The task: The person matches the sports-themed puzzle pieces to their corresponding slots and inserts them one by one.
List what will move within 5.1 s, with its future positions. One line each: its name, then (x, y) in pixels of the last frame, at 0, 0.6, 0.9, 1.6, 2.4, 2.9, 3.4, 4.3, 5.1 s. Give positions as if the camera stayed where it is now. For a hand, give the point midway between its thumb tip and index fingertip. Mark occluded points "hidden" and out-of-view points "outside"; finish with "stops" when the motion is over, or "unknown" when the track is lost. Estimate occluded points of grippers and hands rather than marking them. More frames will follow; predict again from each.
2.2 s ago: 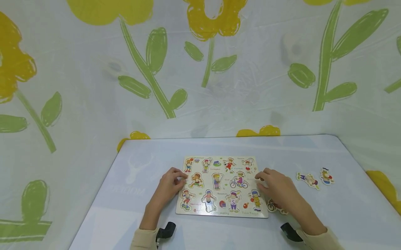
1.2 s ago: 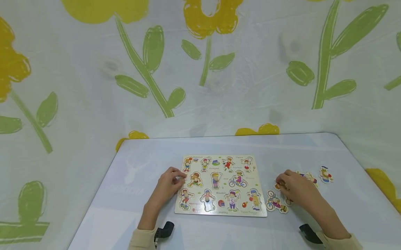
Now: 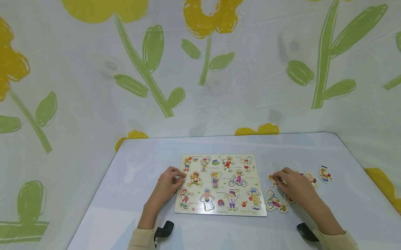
soccer player puzzle piece: (276, 180) (276, 179) (276, 179) (273, 177) (241, 169) (229, 166) stops
right hand: (274, 181) (275, 181) (275, 182) (271, 179) (239, 168) (228, 165) (225, 165) (228, 167) (248, 184)

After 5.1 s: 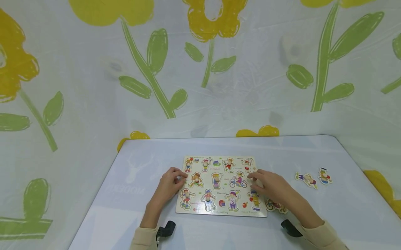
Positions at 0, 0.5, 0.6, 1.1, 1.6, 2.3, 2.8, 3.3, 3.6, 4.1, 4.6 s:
cyclist puzzle piece: (274, 206) (274, 206) (274, 206) (276, 203) (276, 203) (278, 203) (277, 203) (278, 203) (276, 202) (270, 197) (255, 190)
right hand: (249, 185) (263, 196) (267, 198) (272, 205) (272, 206) (275, 207) (275, 206) (275, 207) (275, 205) (269, 199) (253, 192)

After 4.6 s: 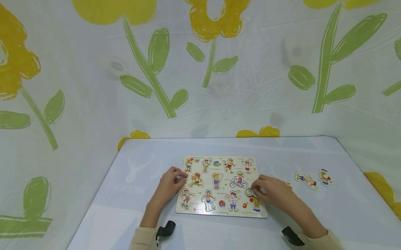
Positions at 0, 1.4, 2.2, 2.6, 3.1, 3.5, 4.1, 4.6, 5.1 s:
cyclist puzzle piece: (255, 190) (239, 182) stops
right hand: (253, 193) (235, 184) (236, 186) (241, 186) (262, 181) (286, 178) (303, 181) stops

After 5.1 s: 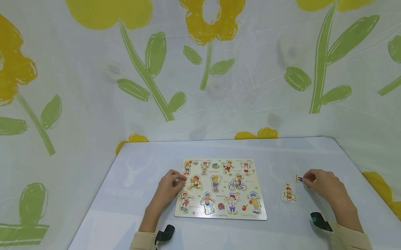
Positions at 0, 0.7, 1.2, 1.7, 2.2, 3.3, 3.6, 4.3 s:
baseball player puzzle piece: (306, 181) (305, 180) (303, 179) (287, 179) (269, 183) (233, 204) stops
right hand: (305, 182) (305, 182) (303, 182) (285, 181) (266, 185) (229, 205) stops

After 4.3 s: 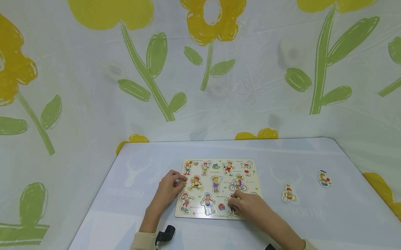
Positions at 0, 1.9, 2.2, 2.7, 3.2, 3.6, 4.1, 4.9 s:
right hand: (229, 208) (268, 197) (278, 195) (286, 196) stops

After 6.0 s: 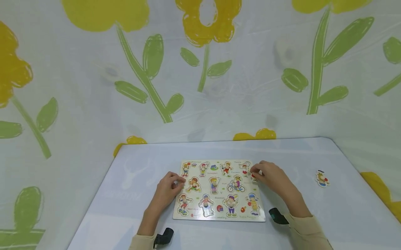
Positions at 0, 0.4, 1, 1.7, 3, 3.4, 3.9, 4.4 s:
red-skirted tennis player puzzle piece: (256, 173) (247, 169) stops
right hand: (251, 176) (244, 171) (243, 172) (242, 173) (264, 172) (287, 168) (310, 173) (319, 177)

